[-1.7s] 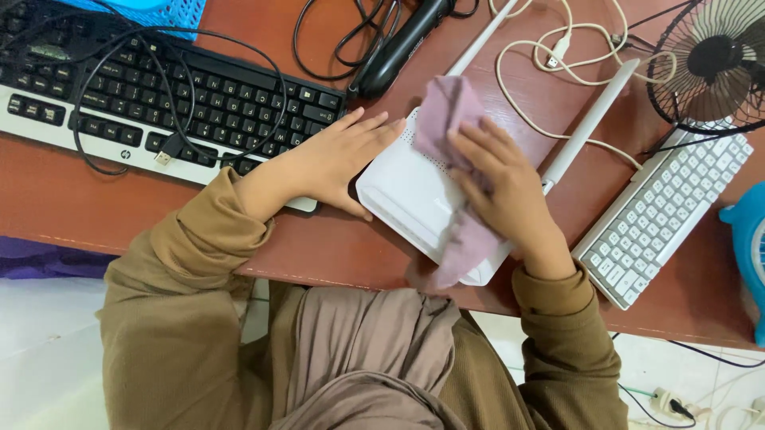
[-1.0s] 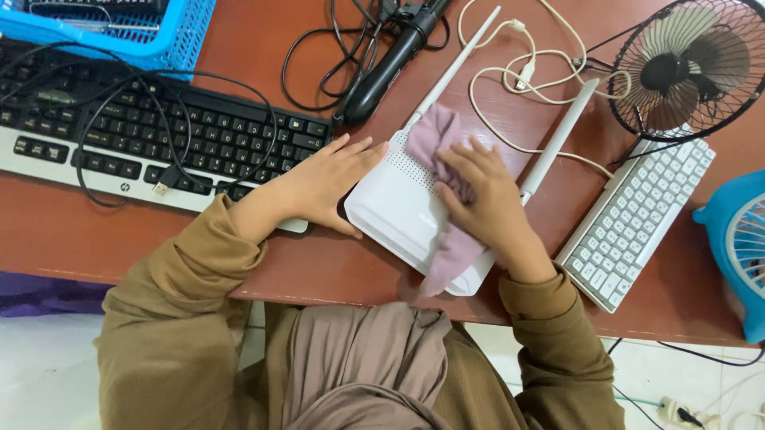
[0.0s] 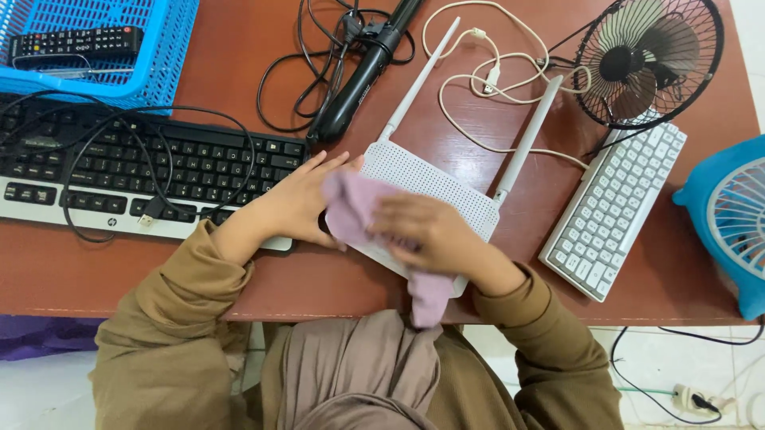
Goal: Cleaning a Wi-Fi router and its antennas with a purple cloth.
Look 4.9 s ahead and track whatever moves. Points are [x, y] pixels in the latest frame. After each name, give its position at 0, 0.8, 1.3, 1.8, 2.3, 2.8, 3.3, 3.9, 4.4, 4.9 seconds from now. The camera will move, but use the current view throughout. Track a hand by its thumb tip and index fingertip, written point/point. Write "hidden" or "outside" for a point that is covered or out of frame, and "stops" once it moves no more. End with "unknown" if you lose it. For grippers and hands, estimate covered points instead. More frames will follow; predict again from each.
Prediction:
purple cloth: [388, 233] [424, 206] [417, 212] [415, 216] [385, 251] [382, 249] [383, 246] [374, 254] [385, 242] [413, 225]
left hand: [338, 253]/[362, 172] [339, 253]/[356, 160] stops
right hand: [390, 251]/[372, 238] [413, 206]/[418, 187] [402, 210]/[400, 183] [400, 222]/[400, 205] [393, 262]/[368, 246] [389, 258]/[377, 234] [396, 249]/[386, 229] [380, 254]/[367, 234] [388, 234]/[378, 218] [403, 212]/[402, 198]

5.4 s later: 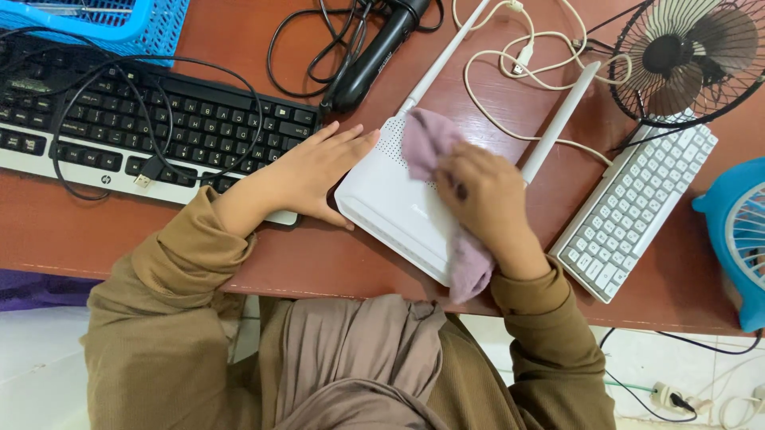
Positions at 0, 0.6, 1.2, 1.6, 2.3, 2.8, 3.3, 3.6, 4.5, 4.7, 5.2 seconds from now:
purple cloth: [449, 193] [446, 190] [429, 200] [439, 193] [446, 190] [452, 189] [434, 199] [411, 216] [453, 199] [428, 238] [450, 248]
right hand: [444, 172]/[449, 161] [444, 167]/[438, 144] [430, 192]/[419, 172] [418, 194]/[416, 180] [435, 171]/[441, 165] [434, 169]/[442, 163] [416, 196]/[416, 187] [406, 207]/[399, 194] [436, 179]/[435, 146] [414, 243]/[393, 221] [436, 252]/[427, 233]

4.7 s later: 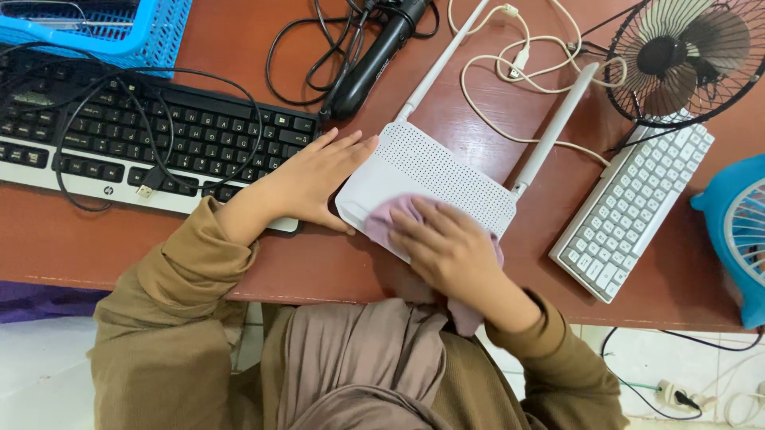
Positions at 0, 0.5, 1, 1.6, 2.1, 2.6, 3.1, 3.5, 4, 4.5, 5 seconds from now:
purple cloth: [430, 245] [452, 254] [459, 261] [453, 259] [443, 251] [423, 223] [455, 180] [442, 171] [478, 164] [458, 171] [440, 205]
left hand: [350, 233]/[374, 140] [348, 234]/[375, 136] [349, 234]/[376, 136] [346, 233]/[374, 138] [346, 232]/[373, 142] [343, 235]/[372, 140] [349, 234]/[364, 126] [348, 238]/[364, 135] stops
right hand: [416, 250]/[395, 228] [438, 259]/[429, 240] [442, 264]/[433, 245] [446, 271]/[428, 248] [421, 274]/[394, 249] [392, 246]/[370, 219] [410, 180]/[404, 140] [394, 163]/[390, 128] [432, 146]/[437, 123] [401, 180]/[390, 164] [375, 239]/[361, 220]

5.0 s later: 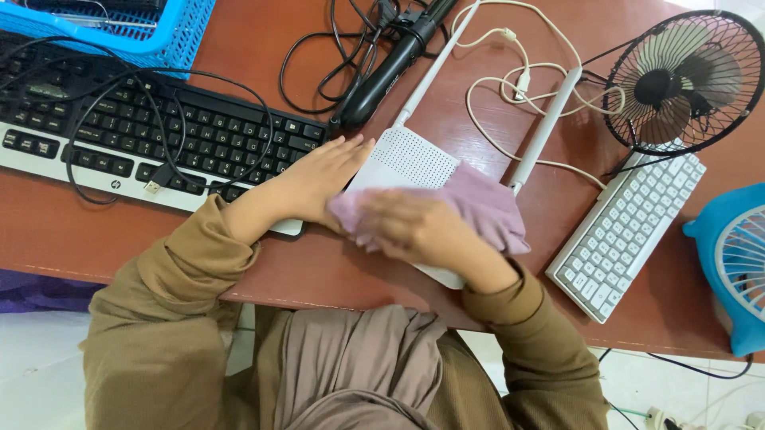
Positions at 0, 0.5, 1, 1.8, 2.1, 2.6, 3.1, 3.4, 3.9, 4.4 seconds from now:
purple cloth: [440, 213] [435, 216] [453, 200] [449, 200] [477, 182] [460, 180] [465, 173] [474, 178] stops
left hand: [345, 235]/[370, 142] [345, 219]/[368, 141] [349, 238]/[368, 145] stops
right hand: [375, 244]/[363, 225] [372, 250]/[363, 235] [404, 202]/[392, 181] [380, 226]/[365, 212] [415, 179]/[417, 147] [408, 191]/[417, 184] [408, 177]/[406, 149] [408, 179]/[416, 153] [407, 163]/[414, 126] [406, 161]/[410, 133]

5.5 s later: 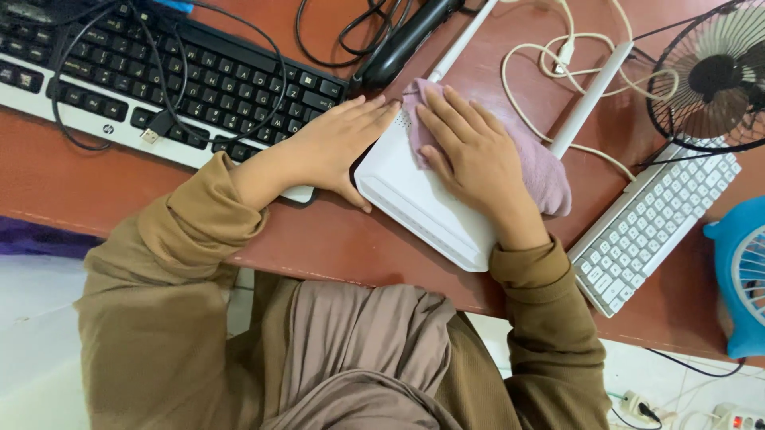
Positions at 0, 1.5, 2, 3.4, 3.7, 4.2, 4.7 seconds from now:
purple cloth: [493, 146] [506, 162] [499, 156] [468, 175] [477, 175] [469, 179] [509, 166]
right hand: [425, 146]/[424, 98] [449, 171]/[428, 150] [433, 158]/[431, 152] [383, 237]/[374, 188] [409, 238]/[401, 214] [385, 232]/[370, 203] [450, 205]/[436, 188]

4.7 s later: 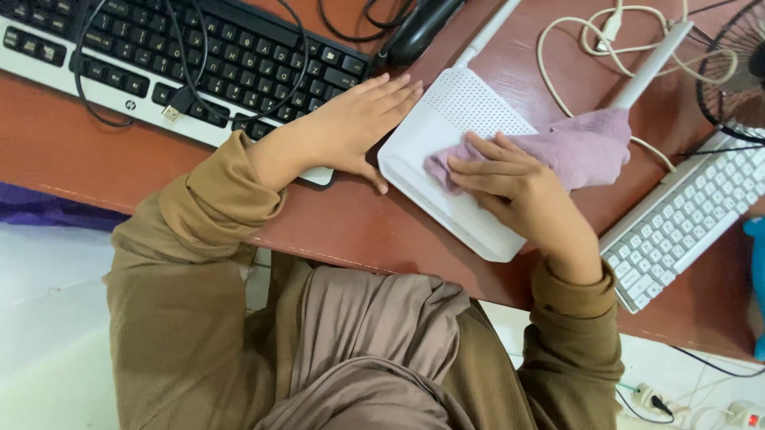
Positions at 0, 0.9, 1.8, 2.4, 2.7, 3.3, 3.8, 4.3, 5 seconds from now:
purple cloth: [540, 155] [588, 165] [594, 178] [592, 176] [594, 179] [595, 176] [587, 170] [600, 169] [606, 170]
left hand: [380, 195]/[417, 90] [390, 196]/[415, 89] [395, 195]/[417, 85] [392, 195]/[416, 83] [392, 196]/[416, 85] [391, 197]/[416, 85] [390, 198]/[411, 88] stops
right hand: [473, 194]/[460, 176] [517, 213]/[506, 183] [500, 225]/[497, 214] [505, 233]/[512, 229] [524, 233]/[533, 226] [500, 192]/[496, 186] [480, 158]/[481, 145] [500, 145]/[499, 124] [535, 116]/[543, 109]

